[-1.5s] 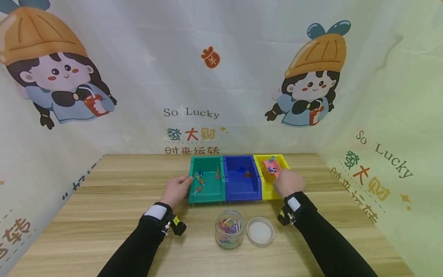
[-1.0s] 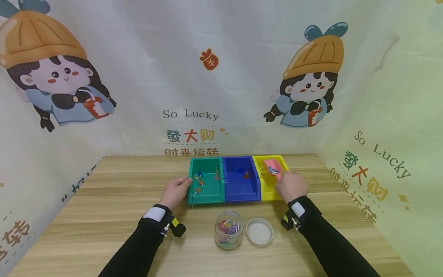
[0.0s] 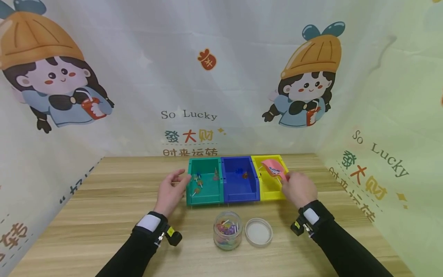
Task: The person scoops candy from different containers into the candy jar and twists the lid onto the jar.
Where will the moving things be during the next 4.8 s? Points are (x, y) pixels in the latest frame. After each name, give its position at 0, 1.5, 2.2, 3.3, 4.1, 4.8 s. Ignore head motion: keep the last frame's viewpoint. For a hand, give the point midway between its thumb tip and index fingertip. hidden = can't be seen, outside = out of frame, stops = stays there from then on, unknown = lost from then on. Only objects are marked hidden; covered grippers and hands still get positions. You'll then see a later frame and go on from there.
pink plastic scoop: (276, 169) (267, 172) (253, 195) (250, 209) (252, 205) (265, 181)
scoopful of small lollipop candies: (275, 172) (271, 174) (256, 197) hidden hidden hidden
left hand: (185, 170) (220, 213) (223, 219) stops
right hand: (276, 179) (274, 175) (262, 191) (255, 199) (256, 196) (270, 179)

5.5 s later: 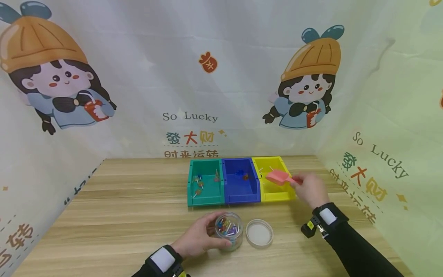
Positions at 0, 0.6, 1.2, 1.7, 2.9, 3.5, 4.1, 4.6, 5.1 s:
pink plastic scoop: (280, 178) (278, 186) stops
round white jar lid: (260, 233) (260, 233) (260, 233) (259, 233) (260, 216) (262, 212) (262, 209) (249, 203) (231, 218)
right hand: (281, 179) (278, 187) (274, 189) (249, 216) (250, 207) (250, 205) (252, 201) (242, 201) (222, 219)

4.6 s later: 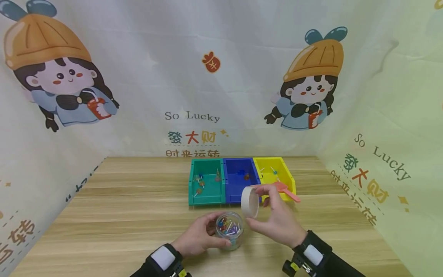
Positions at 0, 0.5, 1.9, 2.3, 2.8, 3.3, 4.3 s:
round white jar lid: (250, 202) (232, 217) (229, 222) stops
right hand: (244, 201) (223, 218) (220, 224) stops

